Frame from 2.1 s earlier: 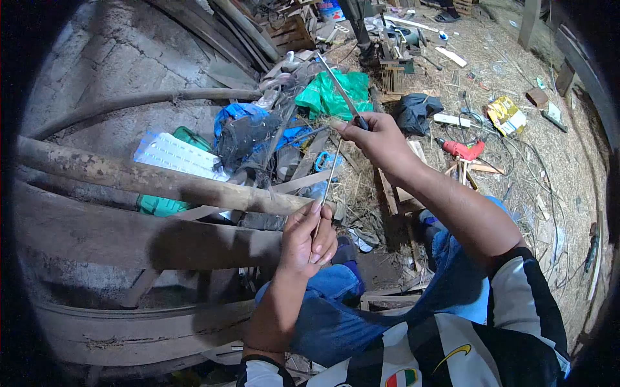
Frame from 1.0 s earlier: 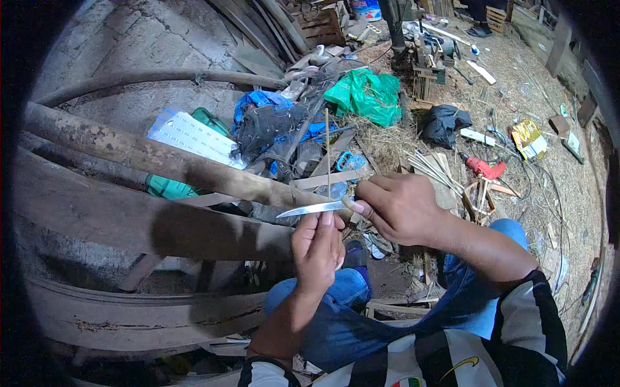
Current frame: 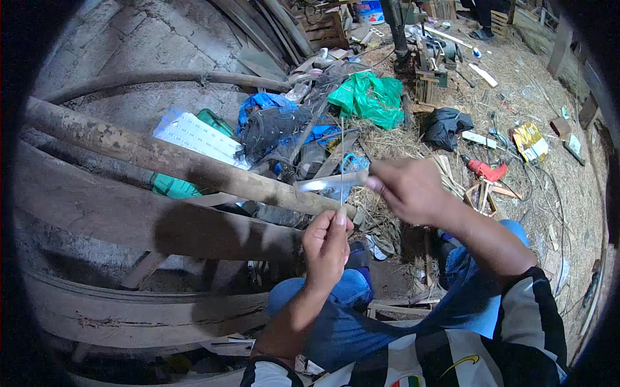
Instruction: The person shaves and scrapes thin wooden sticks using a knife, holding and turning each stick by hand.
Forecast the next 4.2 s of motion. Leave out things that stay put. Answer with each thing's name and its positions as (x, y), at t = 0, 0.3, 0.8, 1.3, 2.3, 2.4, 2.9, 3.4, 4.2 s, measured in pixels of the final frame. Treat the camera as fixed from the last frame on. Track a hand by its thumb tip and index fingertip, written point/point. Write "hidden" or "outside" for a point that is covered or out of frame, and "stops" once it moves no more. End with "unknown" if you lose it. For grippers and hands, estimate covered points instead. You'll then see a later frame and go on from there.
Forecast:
knife with dark handle: (344, 180) (355, 162) (361, 151) (371, 116) (350, 166) (345, 181) (355, 152) (364, 143) (342, 201)
thin wooden stick: (342, 182) (342, 186) (354, 193) (366, 199) (342, 209) (344, 208) (351, 209) (354, 211) (347, 210)
left hand: (341, 212)/(350, 227) (340, 215)/(350, 229) (352, 219)/(358, 234) (360, 220)/(365, 232) (334, 210)/(348, 219) (336, 208)/(350, 217) (342, 211)/(356, 221) (345, 212)/(359, 223) (339, 208)/(355, 215)
right hand: (369, 187)/(380, 180) (378, 166)/(389, 164) (379, 159)/(388, 160) (385, 138)/(384, 149) (373, 171)/(382, 168) (369, 182)/(377, 179) (376, 159)/(382, 159) (382, 146)/(388, 150) (366, 201)/(375, 193)

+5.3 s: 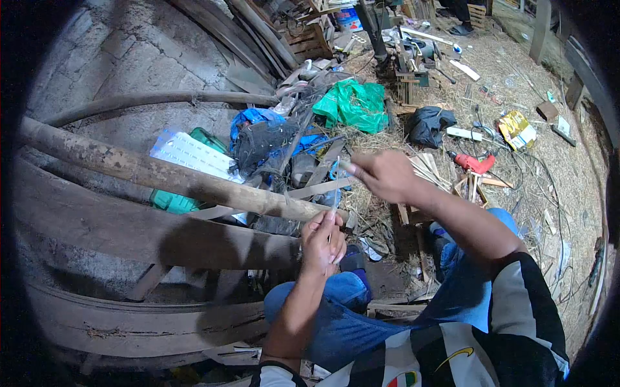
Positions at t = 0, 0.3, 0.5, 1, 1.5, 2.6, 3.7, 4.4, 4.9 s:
knife with dark handle: (333, 166) (334, 165) (326, 195) (326, 188) (339, 148) (327, 188) (330, 193) (324, 205) (324, 202)
thin wooden stick: (333, 213) (332, 212) (333, 211) (331, 210) (347, 210) (326, 216) (334, 216) stops
left hand: (328, 211)/(341, 221) (329, 207)/(339, 217) (331, 208)/(339, 218) (329, 211)/(337, 221) (345, 215)/(351, 224) (327, 204)/(336, 206) (333, 205)/(339, 206) stops
right hand: (352, 164)/(356, 162) (353, 167)/(361, 164) (348, 194)/(356, 186) (348, 185)/(355, 178) (348, 164)/(351, 166) (349, 183)/(358, 177) (347, 191)/(358, 183) (344, 204)/(353, 196) (344, 201)/(355, 194)

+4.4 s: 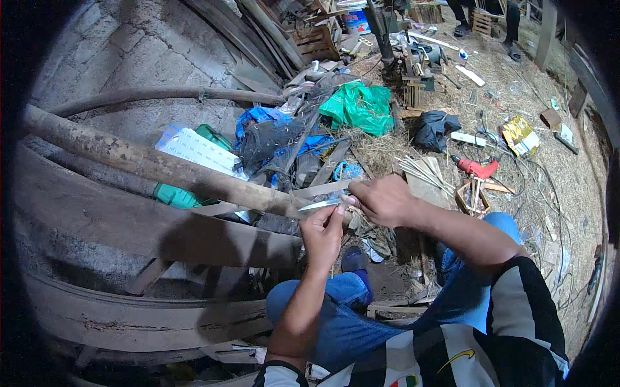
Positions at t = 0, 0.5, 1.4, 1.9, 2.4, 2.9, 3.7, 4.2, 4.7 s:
knife with dark handle: (331, 203) (331, 200) (353, 160) (335, 199) (338, 193) (332, 203) (350, 153) (356, 157) (372, 128)
thin wooden stick: (339, 219) (340, 217) (343, 220) (341, 221) (338, 224) (338, 226) (330, 234) (300, 206) (356, 196)
left hand: (341, 208)/(344, 207) (341, 206)/(344, 206) (346, 211)/(353, 212) (339, 209)/(350, 215) (340, 210)/(354, 219) (335, 210)/(351, 218) (319, 206)/(332, 211) (289, 208)/(296, 201) (320, 216)/(334, 220)
right hand: (351, 202)/(360, 195) (351, 200)/(362, 194) (369, 160)/(382, 163) (353, 197)/(365, 193) (358, 186)/(369, 183) (353, 202)/(365, 198) (364, 159)/(372, 170) (351, 183)/(356, 194) (374, 155)/(375, 160)

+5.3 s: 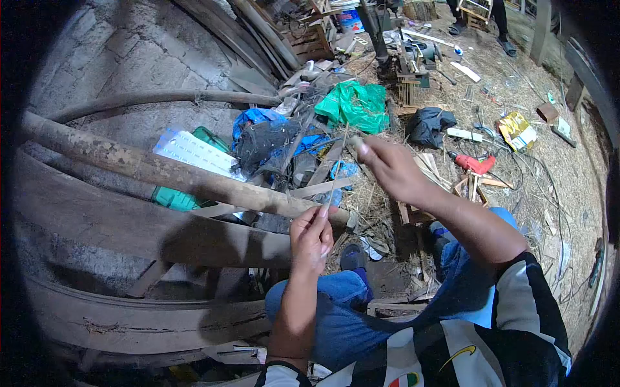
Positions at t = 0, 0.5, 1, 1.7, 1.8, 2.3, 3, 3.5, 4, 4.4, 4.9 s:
knife with dark handle: (347, 141) (317, 205) (318, 205) (322, 198) (324, 192) (329, 179) (341, 159) (337, 171) (329, 200) (341, 165) (340, 165)
thin wooden stick: (334, 184) (329, 180) (331, 179) (333, 182) (333, 183) (335, 187) (338, 188) (341, 189) (338, 189) (341, 190) (344, 192)
right hand: (359, 148)/(365, 157) (344, 211)/(352, 199) (345, 210)/(352, 199) (345, 201)/(356, 193) (349, 192)/(358, 185) (350, 183)/(360, 180) (357, 163)/(366, 162) (354, 172)/(362, 172) (349, 203)/(358, 195) (358, 168)/(369, 167) (358, 168)/(369, 167)

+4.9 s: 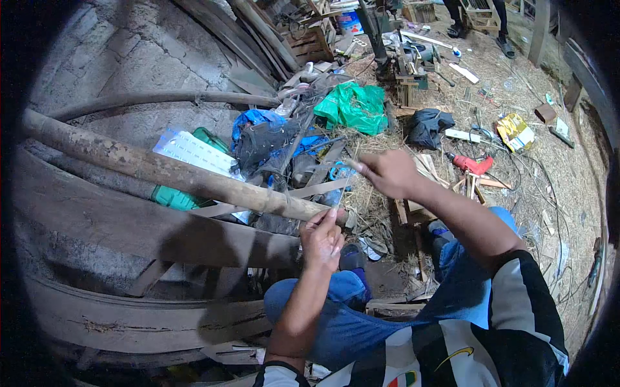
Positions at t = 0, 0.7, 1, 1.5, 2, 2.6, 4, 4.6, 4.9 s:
knife with dark handle: (339, 164) (357, 132) (329, 196) (339, 163) (335, 182) (346, 147) (346, 159) (365, 130) (346, 155)
thin wooden stick: (343, 191) (351, 196) (331, 178) (337, 184) (338, 184) (348, 183) (344, 190) (358, 206) (345, 202)
left hand: (330, 209)/(339, 211) (345, 213)/(353, 213) (330, 208)/(337, 206) (328, 209)/(338, 204) (329, 207)/(338, 202) (344, 209)/(349, 207) (335, 210)/(346, 209) (349, 201)/(363, 201) (344, 198)/(354, 200)
right hand: (357, 167)/(367, 167) (354, 155)/(358, 167) (347, 193)/(356, 189) (357, 168)/(365, 166) (348, 186)/(359, 183) (352, 163)/(357, 169) (364, 160)/(371, 159) (357, 150)/(366, 163) (356, 164)/(364, 166)

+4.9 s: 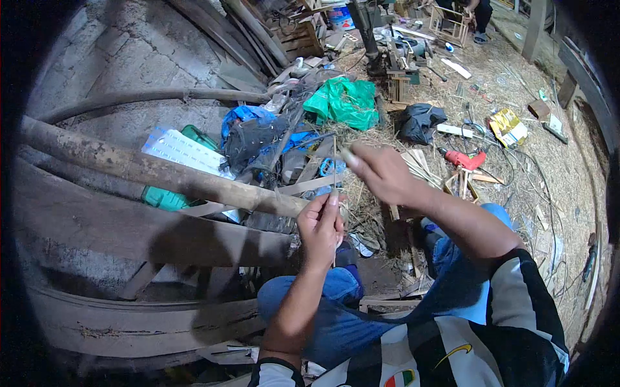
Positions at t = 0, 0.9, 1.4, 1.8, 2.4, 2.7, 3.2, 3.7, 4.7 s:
knife with dark handle: (336, 151) (339, 147) (320, 183) (332, 161) (330, 166) (330, 170) (346, 146) (320, 196) (337, 145)
thin wooden stick: (335, 200) (330, 208) (325, 208) (327, 210) (329, 211) (331, 211) (328, 213) (323, 210) (329, 211)
left hand: (335, 196)/(345, 198) (325, 205)/(339, 206) (319, 204)/(335, 207) (323, 206)/(336, 211) (324, 206)/(337, 212) (328, 207)/(339, 213) (326, 209)/(336, 213) (320, 204)/(332, 206) (326, 207)/(337, 210)
right hand: (347, 161)/(355, 162) (352, 150)/(363, 152) (339, 184)/(349, 180) (347, 168)/(359, 166) (346, 164)/(359, 167) (347, 164)/(358, 166) (358, 146)/(372, 152) (340, 194)/(351, 190) (350, 151)/(355, 161)

